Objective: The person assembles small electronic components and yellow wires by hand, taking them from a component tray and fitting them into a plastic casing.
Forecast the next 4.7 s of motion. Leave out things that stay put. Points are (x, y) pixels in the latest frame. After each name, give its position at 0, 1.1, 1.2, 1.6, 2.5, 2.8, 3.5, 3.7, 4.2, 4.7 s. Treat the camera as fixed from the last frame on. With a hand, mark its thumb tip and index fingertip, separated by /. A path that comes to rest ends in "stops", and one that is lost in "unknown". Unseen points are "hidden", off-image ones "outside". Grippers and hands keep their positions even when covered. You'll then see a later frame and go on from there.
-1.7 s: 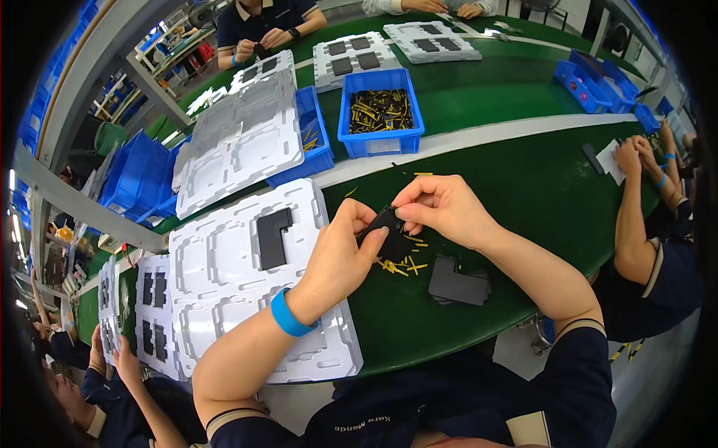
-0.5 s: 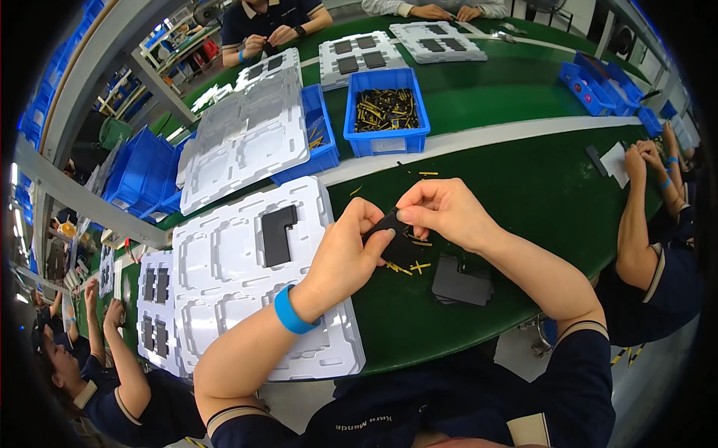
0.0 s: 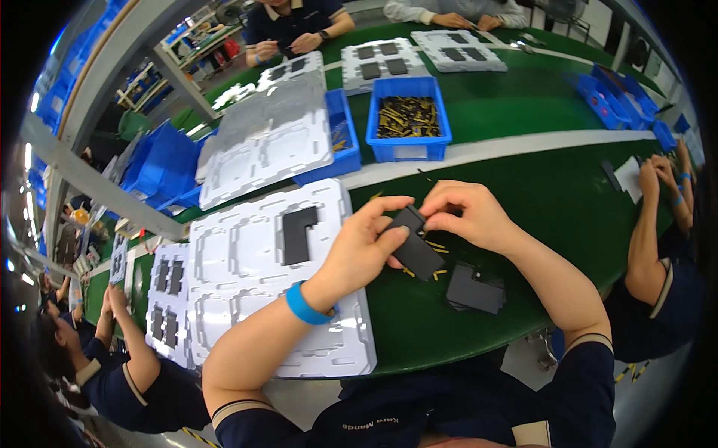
black L-shaped plastic casing: (414, 246) (414, 235) (412, 236) (413, 239) (417, 246) (413, 242) (379, 213) (283, 217) (248, 245) (250, 246)
left hand: (404, 231)/(410, 202) (403, 230)/(396, 217) (403, 232)/(395, 220) (405, 233)/(396, 222) (407, 234)/(402, 221) (402, 229)/(405, 199) (363, 201)/(373, 164) (276, 198)/(283, 173) (242, 226)/(234, 219) (251, 231)/(237, 219)
right hand: (430, 223)/(425, 215) (427, 204)/(424, 199) (423, 208)/(420, 205) (420, 213)/(415, 208) (418, 217)/(417, 217) (429, 220)/(417, 213) (438, 207)/(432, 197) (429, 214)/(428, 204) (441, 196)/(435, 195) (442, 199)/(436, 199)

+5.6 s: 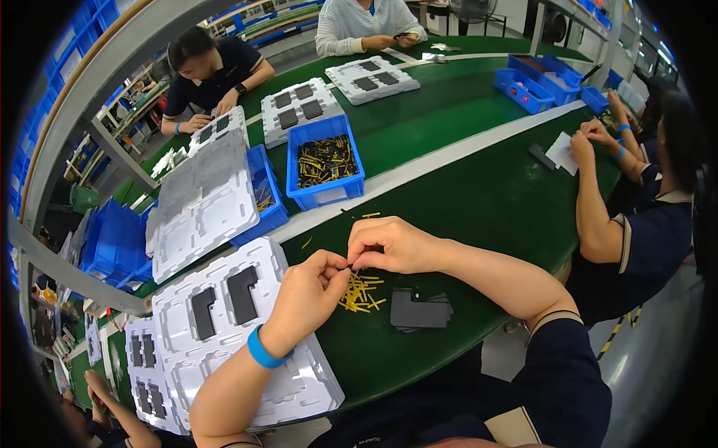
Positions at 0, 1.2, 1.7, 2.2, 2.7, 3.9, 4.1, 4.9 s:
black L-shaped plastic casing: (417, 312) (417, 312) (417, 312) (417, 312) (436, 315) (356, 273) (356, 274) (355, 278)
left hand: (345, 273)/(342, 270) (398, 332)/(390, 282) (382, 312)/(376, 303) (387, 308)/(392, 299) (415, 330)/(417, 288) (344, 268)/(337, 262) stops
right hand: (358, 266)/(357, 261) (349, 250)/(340, 246) (349, 239)/(342, 232) (351, 230)/(346, 227) (355, 242)/(350, 239) (351, 249)/(347, 246) (351, 249)/(347, 246) (350, 251)/(349, 255)

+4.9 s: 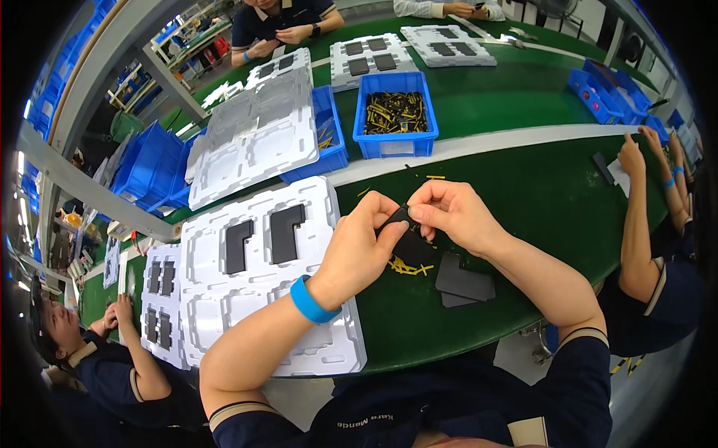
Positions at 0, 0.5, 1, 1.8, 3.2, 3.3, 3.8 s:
black L-shaped plastic casing: (409, 237) (404, 239) (388, 221) (189, 258) (200, 258) stops
left hand: (400, 224)/(392, 217) (395, 216)/(397, 196) (379, 206)/(378, 182) (180, 240)/(179, 236) (210, 257)/(194, 244) (210, 266)/(195, 256) (205, 267)/(189, 249)
right hand: (412, 208)/(409, 212) (419, 212)/(412, 206) (416, 270)/(409, 266) (431, 208)/(435, 201) (436, 208)/(436, 205) stops

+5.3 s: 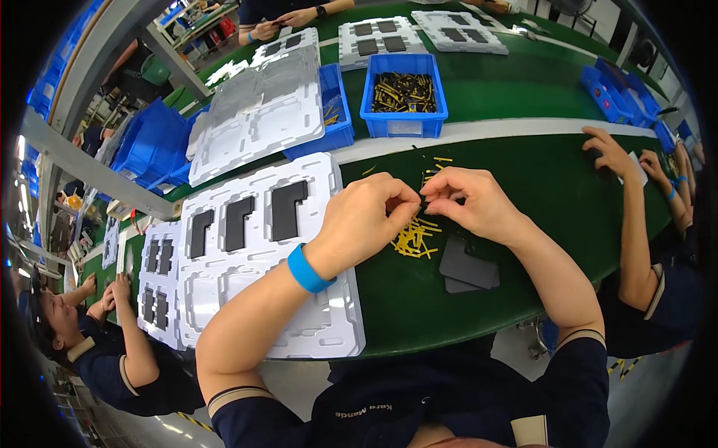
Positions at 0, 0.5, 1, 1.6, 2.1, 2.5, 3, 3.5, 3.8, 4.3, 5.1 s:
black L-shaped plastic casing: (467, 267) (467, 267) (467, 269) (428, 211) (429, 215) (430, 217) (431, 221) (424, 224) (429, 234) (237, 255) (201, 300)
left hand: (411, 210)/(408, 201) (405, 216)/(399, 211) (445, 276)/(452, 238) (420, 203)/(416, 197) (419, 204)/(409, 202) (421, 205)/(410, 201) (421, 207)/(411, 203) (413, 197)/(413, 186) (420, 203)/(419, 196) (228, 232)/(235, 209) (191, 276)/(179, 269)
right hand: (431, 206)/(427, 192) (441, 183)/(438, 178) (444, 172)/(436, 167) (441, 181)/(435, 176) (432, 188)/(426, 183) (432, 191)/(426, 182) (431, 191)/(431, 195) (435, 196)/(435, 194) (437, 199)/(442, 197) (449, 194)/(453, 186) (452, 176)/(458, 174)

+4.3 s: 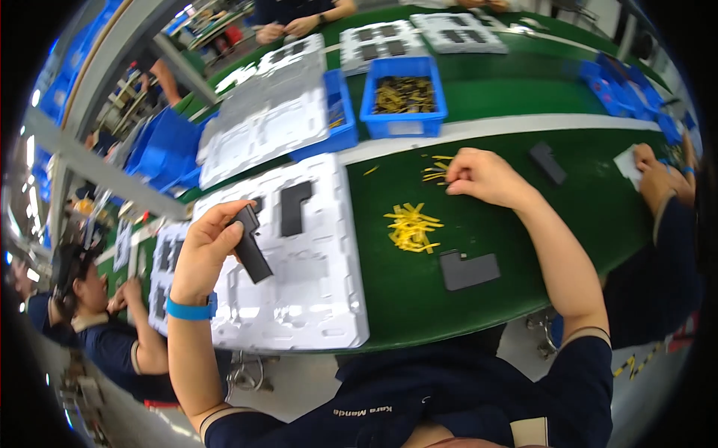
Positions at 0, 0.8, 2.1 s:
black L-shaped plastic casing: (250, 246) (214, 292) (209, 292)
left hand: (242, 226)/(249, 204) (205, 270)/(194, 263) (382, 228)/(382, 196)
right hand: (455, 191)/(459, 183) (457, 172)/(463, 170) (439, 189)/(432, 183)

